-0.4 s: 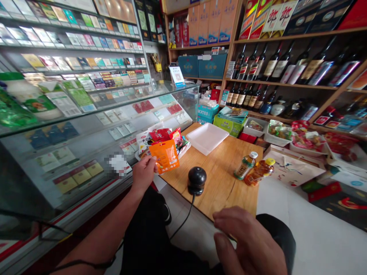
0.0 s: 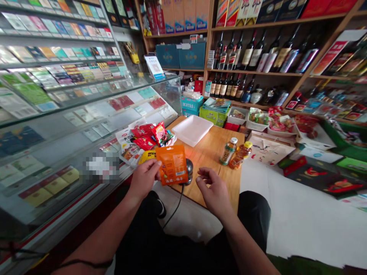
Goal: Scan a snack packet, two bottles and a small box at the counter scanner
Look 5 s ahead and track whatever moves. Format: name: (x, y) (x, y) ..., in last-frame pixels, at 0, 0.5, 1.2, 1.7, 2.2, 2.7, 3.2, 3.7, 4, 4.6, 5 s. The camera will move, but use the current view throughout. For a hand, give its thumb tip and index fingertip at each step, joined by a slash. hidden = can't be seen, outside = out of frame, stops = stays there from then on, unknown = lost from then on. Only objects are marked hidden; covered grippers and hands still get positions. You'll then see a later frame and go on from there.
orange snack packet: (172, 164) (196, 173) (182, 155) (155, 148) (147, 157) stops
green soda bottle with yellow cap: outside outside outside outside outside outside outside hidden (91, 123) (197, 156) (195, 150)
left hand: (161, 162)/(159, 172) (188, 174)/(187, 179) (173, 163)/(173, 167) (145, 158)/(146, 161) (141, 165)/(142, 171) (116, 158)/(120, 157) unknown
right hand: (199, 178)/(199, 172) (213, 179)/(211, 184) (197, 160)/(193, 162) (167, 148)/(164, 150) unknown

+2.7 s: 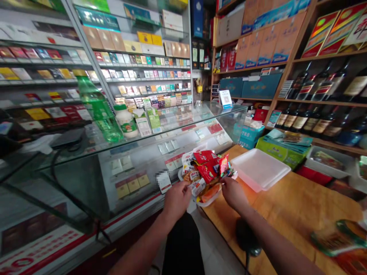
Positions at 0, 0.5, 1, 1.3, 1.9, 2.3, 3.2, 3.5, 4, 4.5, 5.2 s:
green soda bottle with yellow cap: (99, 108) (99, 108) (86, 101) (218, 173) outside (345, 250) (288, 208) (277, 202) (265, 199) (253, 203) (289, 203)
right hand: (226, 186)/(220, 184) (226, 179)/(223, 183) (245, 191)/(241, 196) (274, 215)/(265, 214) outside outside/(361, 242) (315, 211)/(306, 206) (301, 206)/(297, 204) (282, 205)/(282, 203) (268, 206)/(265, 204) (306, 195)/(300, 196)

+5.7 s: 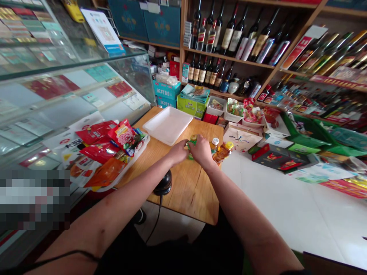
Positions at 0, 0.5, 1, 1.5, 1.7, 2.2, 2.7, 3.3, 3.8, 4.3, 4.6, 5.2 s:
white bottle with green cap: hidden hidden hidden hidden hidden hidden hidden (60, 214) (159, 218) (159, 189) (155, 168) (157, 153)
left hand: (191, 151)/(193, 146) (193, 154)/(191, 144) (176, 170)/(178, 169) outside unknown
right hand: (190, 143)/(192, 141) (196, 138)/(196, 134) (172, 153)/(172, 148) (131, 178)/(131, 173) (96, 191)/(94, 186) (69, 215)/(63, 216) (81, 219)/(73, 224) (118, 214)/(121, 203) (170, 207)/(173, 207) (174, 180)/(172, 179) (169, 167)/(169, 159) (165, 151)/(169, 148)

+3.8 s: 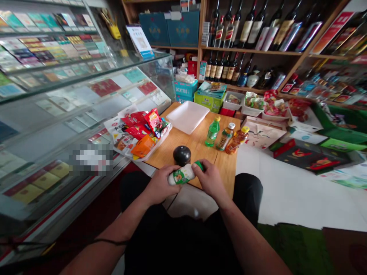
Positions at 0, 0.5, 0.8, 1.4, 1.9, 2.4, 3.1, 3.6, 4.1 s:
white bottle with green cap: (185, 174) (184, 153) (181, 140) (180, 135) (179, 139) (178, 136) (179, 135) (178, 133) (199, 139)
left hand: (180, 185)/(184, 170) (177, 158)/(172, 152) (173, 145)/(170, 137) (172, 134)/(173, 135) (171, 136)/(173, 139) (170, 134)/(172, 137) (171, 132)/(173, 137) (170, 132)/(173, 134) (167, 143)/(169, 139)
right hand: (194, 164)/(196, 168) (196, 146)/(194, 148) (192, 138)/(191, 134) (187, 133)/(190, 132) (187, 133)/(188, 141) (188, 130)/(188, 140) (185, 131)/(187, 137) (184, 129)/(186, 133) (202, 137)/(207, 139)

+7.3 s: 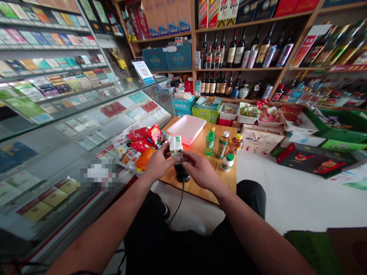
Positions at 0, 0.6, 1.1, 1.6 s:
small white and green carton: (176, 147) (180, 137) (179, 140) (187, 137)
left hand: (181, 158)/(178, 146) (182, 146)/(182, 137) (182, 146)/(181, 140) (188, 144)/(187, 134)
right hand: (185, 164)/(178, 154) (184, 144)/(179, 145) (182, 145)/(181, 148) (190, 143)/(188, 144)

